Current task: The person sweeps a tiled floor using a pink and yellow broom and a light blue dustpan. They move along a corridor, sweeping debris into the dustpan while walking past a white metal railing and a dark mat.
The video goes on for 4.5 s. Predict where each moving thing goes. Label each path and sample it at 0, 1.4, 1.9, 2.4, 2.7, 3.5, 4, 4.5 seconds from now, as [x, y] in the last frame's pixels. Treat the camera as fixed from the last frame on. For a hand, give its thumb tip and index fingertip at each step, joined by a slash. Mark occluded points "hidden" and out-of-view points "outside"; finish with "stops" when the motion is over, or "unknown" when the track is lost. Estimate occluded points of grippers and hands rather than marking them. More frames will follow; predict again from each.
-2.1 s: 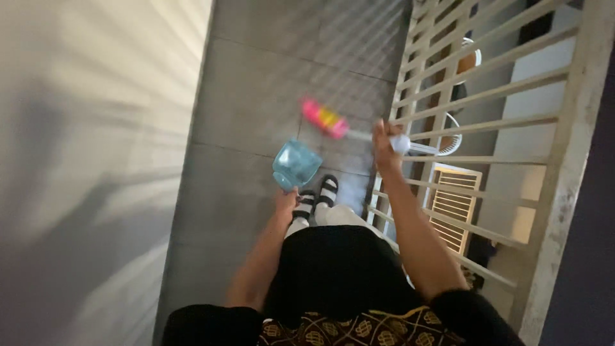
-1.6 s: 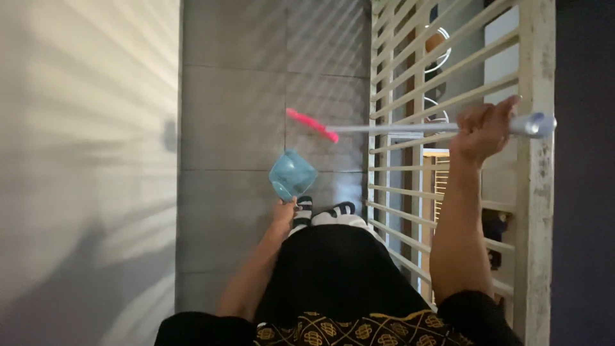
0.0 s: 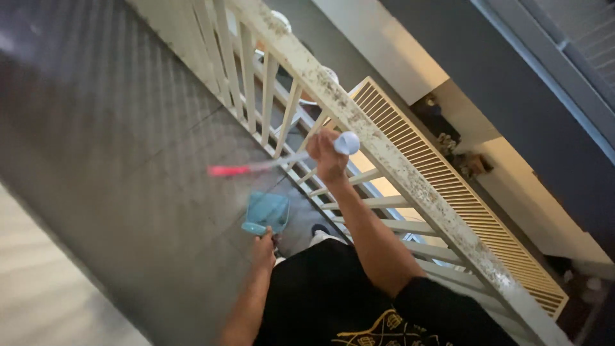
pink and yellow broom: [274, 162] [313, 213] [262, 187] [274, 229] [218, 213] [186, 280] [224, 303] [153, 338]
light blue dustpan: [266, 213] [295, 236] [272, 265] [259, 268] [247, 281] [238, 308] [240, 318] [242, 328]
left hand: [267, 225]/[266, 231] [297, 261]/[302, 262] [286, 288]/[285, 285] [266, 290]/[273, 290] [263, 304]/[269, 306] [269, 318]/[273, 316] [262, 328]/[270, 325] [266, 336]/[273, 333]
right hand: [326, 136]/[321, 150] [326, 180]/[328, 190] [295, 168]/[296, 168] [283, 153]/[288, 178] [235, 193]/[230, 189] [190, 229]/[208, 239] [215, 269]/[218, 269] [179, 327]/[188, 317]

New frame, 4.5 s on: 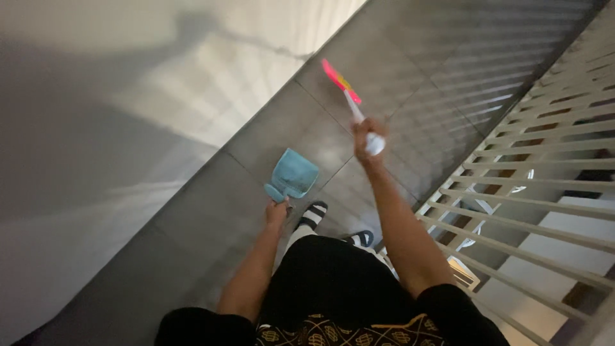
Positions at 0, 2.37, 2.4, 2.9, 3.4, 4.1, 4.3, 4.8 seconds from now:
pink and yellow broom: [353, 107] [316, 139] [323, 134] [295, 183] [368, 139] [358, 189] [398, 158] [335, 201]
light blue dustpan: [293, 175] [244, 198] [245, 200] [247, 207] [250, 209] [255, 207] [261, 203] [265, 201]
left hand: [288, 198]/[286, 203] [231, 232]/[230, 232] [230, 232]/[230, 232] [239, 233]/[239, 233] [240, 238]/[240, 235] [251, 228]/[246, 222] [252, 228]/[249, 223] [255, 218]/[253, 217]
right hand: [362, 127]/[364, 133] [375, 100]/[364, 103] [375, 95]/[368, 100] [328, 169]/[336, 174] [437, 136]/[433, 128] [460, 161]/[444, 178] [473, 153]/[465, 165] [384, 202]/[387, 215]

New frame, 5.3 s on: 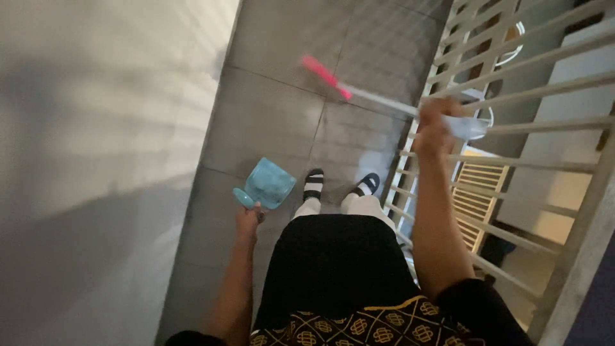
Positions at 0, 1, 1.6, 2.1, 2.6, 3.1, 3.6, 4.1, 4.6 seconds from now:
pink and yellow broom: [382, 101] [475, 46] [489, 35] [461, 24] [424, 115] [427, 67] [415, 46] [419, 55] [421, 54]
light blue dustpan: [268, 185] [351, 75] [383, 54] [406, 39] [418, 59] [426, 47] [421, 38] [405, 59] [419, 41]
left hand: [258, 203]/[256, 204] [331, 85]/[320, 82] [377, 36]/[369, 39] [399, 39]/[394, 38] [408, 42]/[403, 46] [423, 23]/[422, 25] [431, 4]/[427, 4] [416, 29]/[415, 31] [436, 18]/[433, 18]
right hand: [430, 101]/[433, 117] [527, 98]/[506, 102] [525, 84]/[496, 86] [444, 47]/[444, 44] [409, 148]/[395, 147] [406, 87]/[396, 74] [385, 67]/[381, 44] [399, 60]/[390, 52] [371, 68]/[380, 54]

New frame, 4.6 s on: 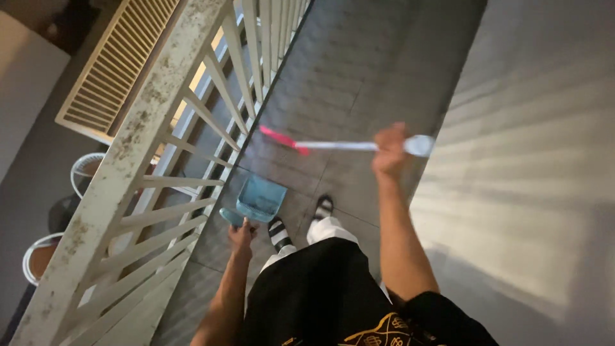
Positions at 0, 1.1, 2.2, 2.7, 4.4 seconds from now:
pink and yellow broom: [336, 146] [295, 136] [230, 223] outside outside
light blue dustpan: [258, 200] [245, 218] [259, 271] [265, 299] outside
left hand: [244, 218]/[242, 221] [231, 239]/[230, 246] [279, 292]/[284, 293] [293, 308]/[301, 303] [254, 344]/[258, 335]
right hand: [403, 129]/[389, 143] [315, 116]/[322, 133] [207, 144]/[222, 157] [151, 325]/[170, 311] outside

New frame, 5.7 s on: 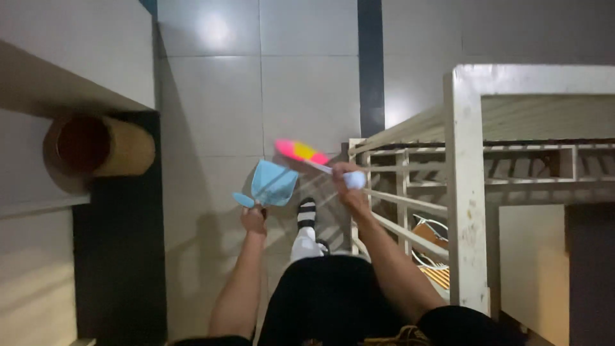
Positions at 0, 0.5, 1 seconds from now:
pink and yellow broom: [320, 166] [367, 49] [409, 46]
light blue dustpan: [273, 185] [281, 134] [306, 105]
left hand: [259, 200]/[257, 201] [258, 153]/[257, 154] [284, 124]/[283, 128]
right hand: [341, 165]/[340, 178] [440, 23]/[415, 54] [434, 29]/[428, 52]

